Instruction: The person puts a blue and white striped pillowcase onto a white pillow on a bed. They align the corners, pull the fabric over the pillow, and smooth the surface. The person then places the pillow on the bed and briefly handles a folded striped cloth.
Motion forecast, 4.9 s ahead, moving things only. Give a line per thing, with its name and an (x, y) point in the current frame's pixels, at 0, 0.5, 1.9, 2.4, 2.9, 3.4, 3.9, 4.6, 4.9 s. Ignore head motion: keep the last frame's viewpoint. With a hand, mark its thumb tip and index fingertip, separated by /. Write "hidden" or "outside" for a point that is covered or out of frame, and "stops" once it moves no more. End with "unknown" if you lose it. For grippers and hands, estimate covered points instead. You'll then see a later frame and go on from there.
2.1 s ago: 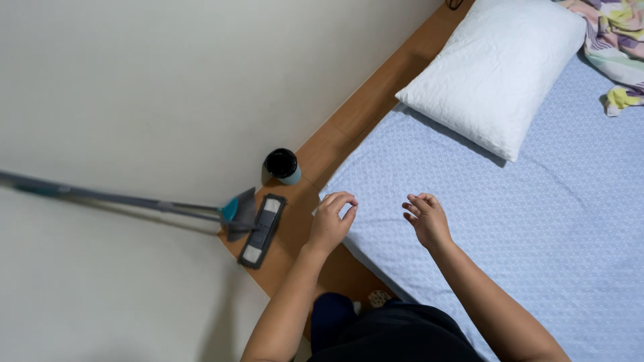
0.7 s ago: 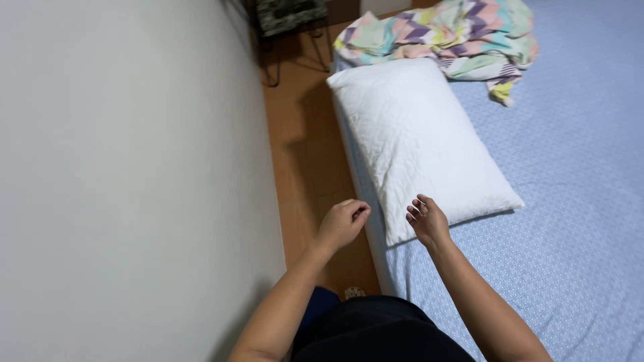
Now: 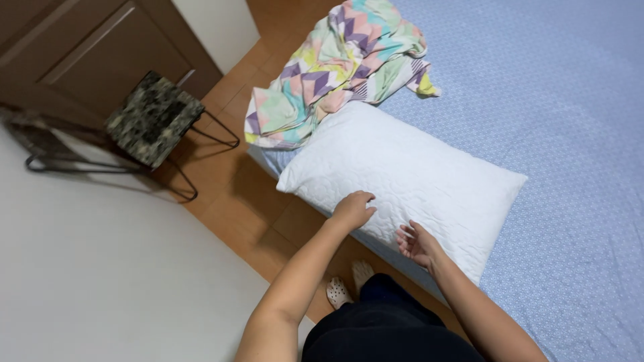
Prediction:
white pillow: (404, 187) (397, 164) (406, 74) stops
pastel chevron-patterned cloth: (337, 72) (337, 72) (337, 72) (302, 56) (297, 69) (309, 71) (293, 60) (314, 77) (401, 159)
left hand: (375, 209)/(372, 199) (342, 171)/(348, 143) (287, 89)/(285, 90) (290, 92)/(293, 81) (284, 87)/(285, 81) (307, 82)/(310, 82) (297, 92)/(301, 90) (282, 52)/(282, 55) outside
right hand: (412, 221)/(401, 227) (402, 173)/(380, 196) (335, 121)/(331, 126) (306, 101)/(319, 103) (317, 115)/(318, 113) (355, 122)/(355, 123) (308, 101)/(313, 102) (312, 77)/(320, 69) (273, 11)/(277, 3)

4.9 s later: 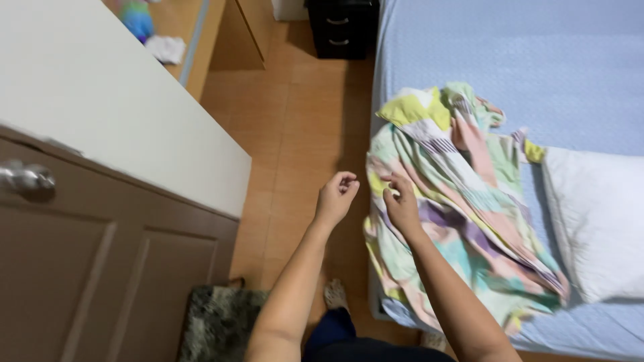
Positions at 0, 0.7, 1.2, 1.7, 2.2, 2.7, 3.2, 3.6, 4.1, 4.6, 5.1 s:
blue and white striped pillowcase: hidden hidden outside outside outside outside outside outside outside (347, 20) (337, 34)
left hand: (357, 185)/(355, 180) (270, 66)/(273, 64) outside outside outside outside outside outside outside outside (342, 35)/(349, 44)
right hand: (387, 189)/(387, 177) (319, 65)/(320, 57) outside outside outside outside outside outside outside (350, 28)/(351, 47) (325, 8)/(343, 26)

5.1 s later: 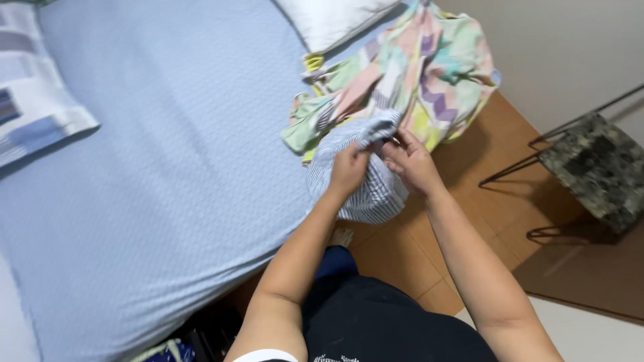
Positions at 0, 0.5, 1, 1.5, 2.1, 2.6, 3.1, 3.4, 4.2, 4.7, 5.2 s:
blue and white striped pillowcase: (360, 171) (452, 130) (499, 70) (489, 24) (449, 51) (427, 52) (416, 65) (419, 54) (423, 39) (395, 46) (383, 41)
left hand: (372, 151)/(372, 143) (497, 83)/(481, 65) (537, 41)/(533, 34) (417, 19)/(417, 11) (466, 11)/(451, 13) (444, 4)/outside outside outside outside outside outside
right hand: (395, 143)/(387, 128) (508, 81)/(490, 81) (555, 17)/(545, 11) outside outside outside (438, 12)/outside (430, 7)/(420, 9) outside outside outside

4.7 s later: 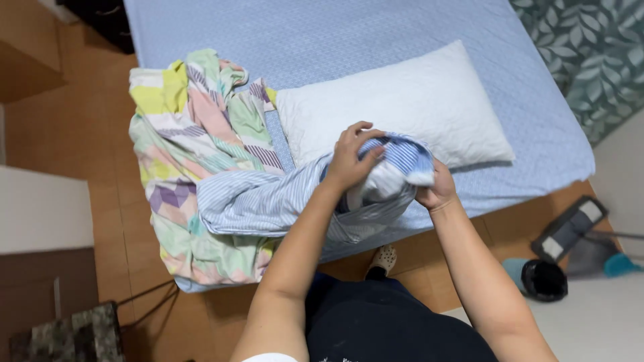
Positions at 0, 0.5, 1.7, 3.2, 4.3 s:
blue and white striped pillowcase: (317, 196) (321, 172) (339, 173) (340, 146) (407, 145)
left hand: (385, 150)/(381, 134) (404, 156)/(381, 133) (378, 122)/(376, 129) (307, 141)/(313, 142) (370, 135)/(373, 135)
right hand: (421, 150)/(403, 145) (425, 107)/(386, 117) (409, 144)/(394, 147) (350, 117)/(351, 128) (464, 115)/(464, 113)

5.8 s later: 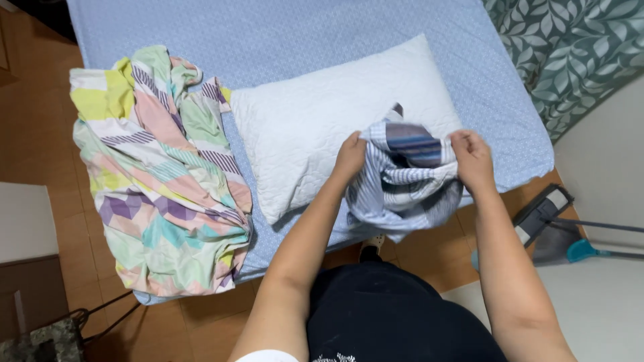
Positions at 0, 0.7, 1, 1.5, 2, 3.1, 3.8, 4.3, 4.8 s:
blue and white striped pillowcase: (404, 176) (376, 175) (355, 169) (407, 162) (482, 149) (523, 118) (486, 131) (550, 125) (577, 132)
left hand: (366, 142)/(370, 138) (376, 141)/(380, 143) (339, 132)/(339, 133) (415, 121)/(419, 116) (419, 112)/(410, 89) (472, 153)/(454, 145) (386, 138)/(386, 134) (411, 133)/(395, 115) (511, 119)/(509, 113)
right hand: (452, 141)/(445, 146) (383, 163)/(386, 155) (396, 144)/(388, 138) (451, 136)/(471, 142) (489, 118)/(478, 120) (477, 140)/(460, 129) (473, 143)/(475, 132) (626, 125)/outside (498, 160)/(516, 124)

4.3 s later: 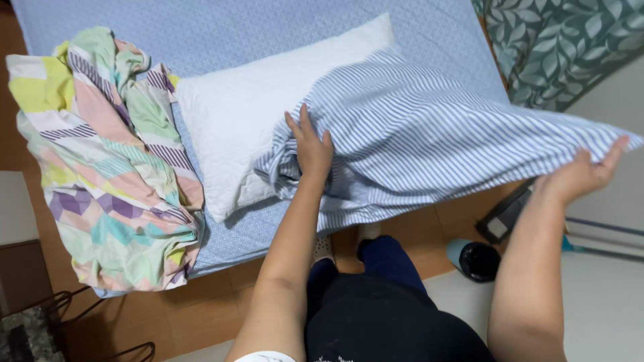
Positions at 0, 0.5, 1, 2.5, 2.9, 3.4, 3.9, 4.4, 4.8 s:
white pillow: (287, 116) (287, 116) (287, 116) (309, 153) (300, 150) (313, 152) (345, 169) (353, 158) (341, 167)
blue and white striped pillowcase: (423, 141) (449, 154) (524, 145) (527, 163) (527, 163) (527, 163) (527, 163) (612, 96) outside
left hand: (323, 126)/(304, 104) (447, 122)/(449, 115) (407, 171)/(397, 167) (317, 207)/(315, 218) (398, 119)/(378, 83) (421, 78)/(419, 72) (455, 128)/(462, 104) (452, 119)/(457, 110) (454, 121)/(459, 107)
right hand: (578, 147)/(626, 128) (437, 166)/(466, 128) (521, 126)/(526, 113) (400, 170)/(407, 163) (394, 185)/(393, 174) (416, 174)/(412, 163) (442, 157)/(438, 146) (426, 94)/(412, 91) (428, 94)/(418, 94)

